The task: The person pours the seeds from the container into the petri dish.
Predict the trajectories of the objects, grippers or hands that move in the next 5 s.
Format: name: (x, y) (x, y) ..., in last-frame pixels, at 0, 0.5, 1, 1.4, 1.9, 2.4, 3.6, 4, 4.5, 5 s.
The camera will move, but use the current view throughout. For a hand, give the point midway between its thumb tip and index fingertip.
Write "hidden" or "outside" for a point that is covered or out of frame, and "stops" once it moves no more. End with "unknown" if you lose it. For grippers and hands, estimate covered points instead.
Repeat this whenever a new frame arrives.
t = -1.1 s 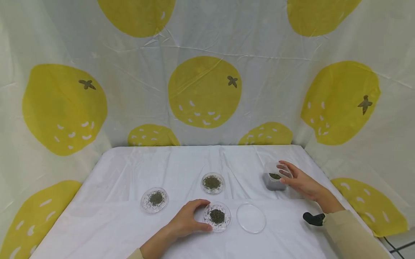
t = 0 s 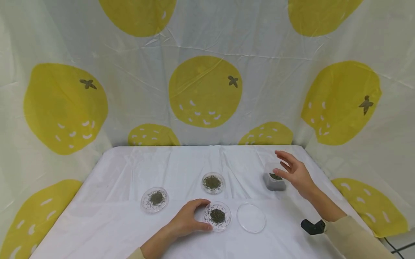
clear petri dish lid: (252, 218) (252, 218) (252, 218) (252, 218) (249, 215) (243, 212) (233, 208) (224, 212) stops
right hand: (280, 162) (261, 177) (250, 199) (252, 214) (249, 217) (243, 210) (234, 206) (227, 211) (224, 216) (227, 216)

